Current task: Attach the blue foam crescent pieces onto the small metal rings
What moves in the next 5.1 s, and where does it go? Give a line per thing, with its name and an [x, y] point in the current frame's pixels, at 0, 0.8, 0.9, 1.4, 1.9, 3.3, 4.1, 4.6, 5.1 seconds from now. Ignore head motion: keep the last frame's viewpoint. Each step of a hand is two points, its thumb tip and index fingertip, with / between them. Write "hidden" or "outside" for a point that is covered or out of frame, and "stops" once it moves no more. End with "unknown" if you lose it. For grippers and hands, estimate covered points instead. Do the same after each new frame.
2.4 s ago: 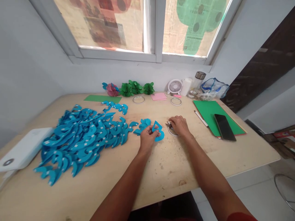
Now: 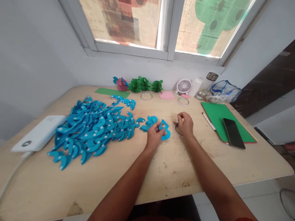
right hand: [179, 117]/[177, 118] [168, 123]/[166, 124] [168, 123]/[166, 124] [166, 125]/[165, 127] [166, 124]/[165, 125] [165, 126]/[162, 126] [166, 125]/[164, 126] stops

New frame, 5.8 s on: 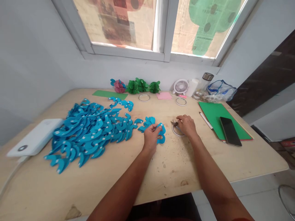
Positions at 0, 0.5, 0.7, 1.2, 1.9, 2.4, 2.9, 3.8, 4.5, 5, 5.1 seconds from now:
small light-blue scissors: [178, 128] [178, 128] [178, 128] [178, 128] [177, 126] [176, 126] [171, 131] [167, 133] [168, 135] stops
right hand: [179, 122]/[176, 120] [178, 122]/[176, 122] [177, 123]/[175, 122] [176, 124]/[175, 123] [176, 121]/[175, 121] [173, 121]/[173, 121] [169, 123]/[169, 123] [166, 123]/[165, 124] stops

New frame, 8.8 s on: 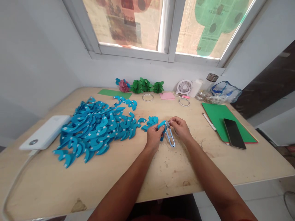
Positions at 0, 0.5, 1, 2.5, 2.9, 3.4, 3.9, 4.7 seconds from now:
small light-blue scissors: [170, 135] [170, 135] [169, 134] [169, 135] [169, 135] [170, 134] [173, 134] [178, 133]
right hand: [170, 121]/[170, 123] [171, 120]/[171, 123] [168, 125]/[169, 124] [170, 123]/[171, 126] [170, 124]/[170, 126] [172, 120]/[172, 122] [173, 118]/[170, 125] [178, 120]/[179, 124]

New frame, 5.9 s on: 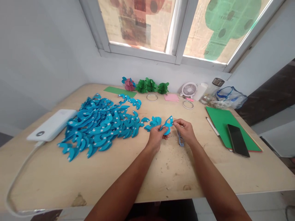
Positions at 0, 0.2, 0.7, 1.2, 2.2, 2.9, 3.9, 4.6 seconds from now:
right hand: [174, 124]/[173, 125] [172, 125]/[173, 127] [170, 126]/[173, 130] [170, 127]/[174, 130] [169, 128]/[175, 131] stops

